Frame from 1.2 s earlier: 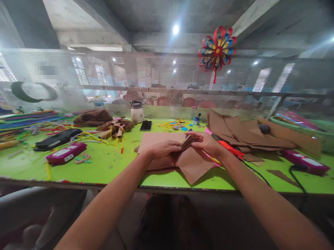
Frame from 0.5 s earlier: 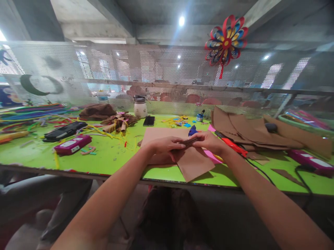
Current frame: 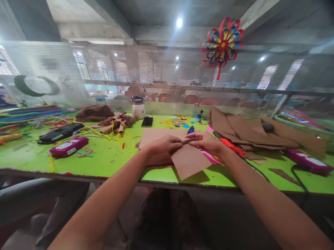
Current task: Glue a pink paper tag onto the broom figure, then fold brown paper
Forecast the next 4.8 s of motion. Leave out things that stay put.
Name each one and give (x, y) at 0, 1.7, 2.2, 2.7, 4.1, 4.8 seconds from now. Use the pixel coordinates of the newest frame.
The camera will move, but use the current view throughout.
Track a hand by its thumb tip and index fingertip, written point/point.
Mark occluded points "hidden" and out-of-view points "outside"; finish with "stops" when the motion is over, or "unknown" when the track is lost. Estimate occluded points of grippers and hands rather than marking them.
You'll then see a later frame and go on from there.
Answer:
small brown paper sheet: (189, 159) (187, 163) (186, 168) (183, 166) (180, 167) (179, 160)
left hand: (184, 146)/(185, 148) (180, 150)/(188, 149) (177, 155)/(178, 155) (172, 157)/(174, 159) (183, 152)/(180, 157) (181, 146)/(178, 151)
right hand: (190, 145)/(186, 139) (190, 147)/(187, 146) (188, 155)/(186, 155) unknown

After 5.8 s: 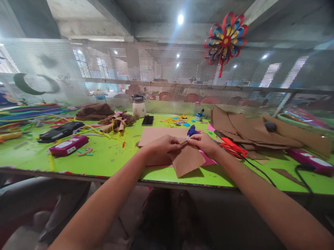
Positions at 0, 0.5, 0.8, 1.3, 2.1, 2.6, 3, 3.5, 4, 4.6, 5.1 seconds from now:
small brown paper sheet: (187, 158) (188, 158) (189, 157) (193, 156) (194, 156) (193, 156) (195, 155) (200, 162) (180, 148) (179, 166) (178, 163)
right hand: (187, 141)/(187, 144) (187, 140)/(188, 143) (187, 141)/(187, 144) (190, 138)/(190, 141) (189, 138)/(188, 140) (190, 137)/(190, 139) (198, 132)/(194, 136) (194, 147)/(186, 142) (192, 149)/(187, 144) (183, 154)/(183, 156) (187, 154)/(186, 155)

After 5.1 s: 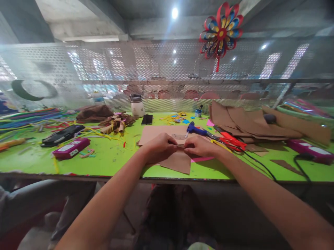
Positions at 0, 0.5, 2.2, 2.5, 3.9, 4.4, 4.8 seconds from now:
small brown paper sheet: (177, 160) (178, 158) (180, 160) (177, 158) (181, 151) stops
left hand: (176, 148)/(178, 150) (177, 149)/(179, 149) (177, 143)/(175, 148) (182, 141)/(179, 146) (178, 143)/(180, 139) (177, 143)/(177, 144) (179, 144)/(178, 144)
right hand: (186, 151)/(186, 152) (184, 151)/(185, 151) (189, 154)/(184, 154) (185, 147)/(180, 145) (182, 140)/(183, 141) (184, 140)/(185, 141) (184, 140)/(187, 142)

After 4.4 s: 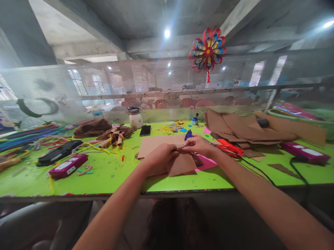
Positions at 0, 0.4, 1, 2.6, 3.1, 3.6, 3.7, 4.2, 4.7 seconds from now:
small brown paper sheet: (182, 162) (181, 162) (180, 162) (180, 168) (179, 168) (179, 164) (179, 164) (181, 170) (181, 170)
left hand: (177, 154)/(177, 154) (178, 154)/(178, 154) (177, 154)/(175, 155) (179, 157)/(179, 159) (178, 157)/(179, 160) (177, 163)/(181, 161) (177, 164)/(181, 161) (176, 161)/(175, 159) (170, 160)/(172, 161)
right hand: (183, 150)/(185, 150) (183, 150)/(186, 151) (183, 151)/(181, 152) (181, 158)/(180, 160) (181, 158)/(180, 158) (180, 164)/(180, 161) (182, 163)/(180, 160) (182, 159)/(183, 160) (186, 162)/(184, 162)

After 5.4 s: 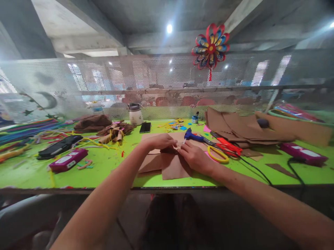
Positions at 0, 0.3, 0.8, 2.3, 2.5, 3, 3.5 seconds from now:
small brown paper sheet: (175, 165) (176, 167) (177, 165) (182, 160) (182, 158) (182, 160) (180, 158)
left hand: (178, 143)/(175, 150) (178, 152)/(177, 157) (180, 152)/(182, 154) (175, 153)/(173, 156) (174, 150)/(173, 154) (173, 151)/(173, 153) (173, 147)/(171, 148)
right hand: (182, 155)/(179, 154) (181, 155)/(179, 154) (183, 152)/(182, 154) (186, 147)/(189, 152) stops

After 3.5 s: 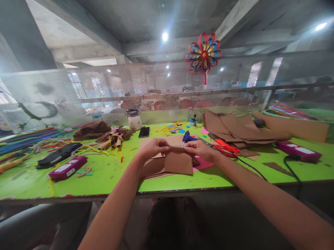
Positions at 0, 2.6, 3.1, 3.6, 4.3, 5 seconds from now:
small brown paper sheet: (178, 161) (178, 168) (178, 165) (178, 165) (177, 167) (174, 168)
right hand: (185, 149)/(185, 153) (179, 160)/(179, 161) (183, 160)/(183, 163) (187, 160)/(185, 162) unknown

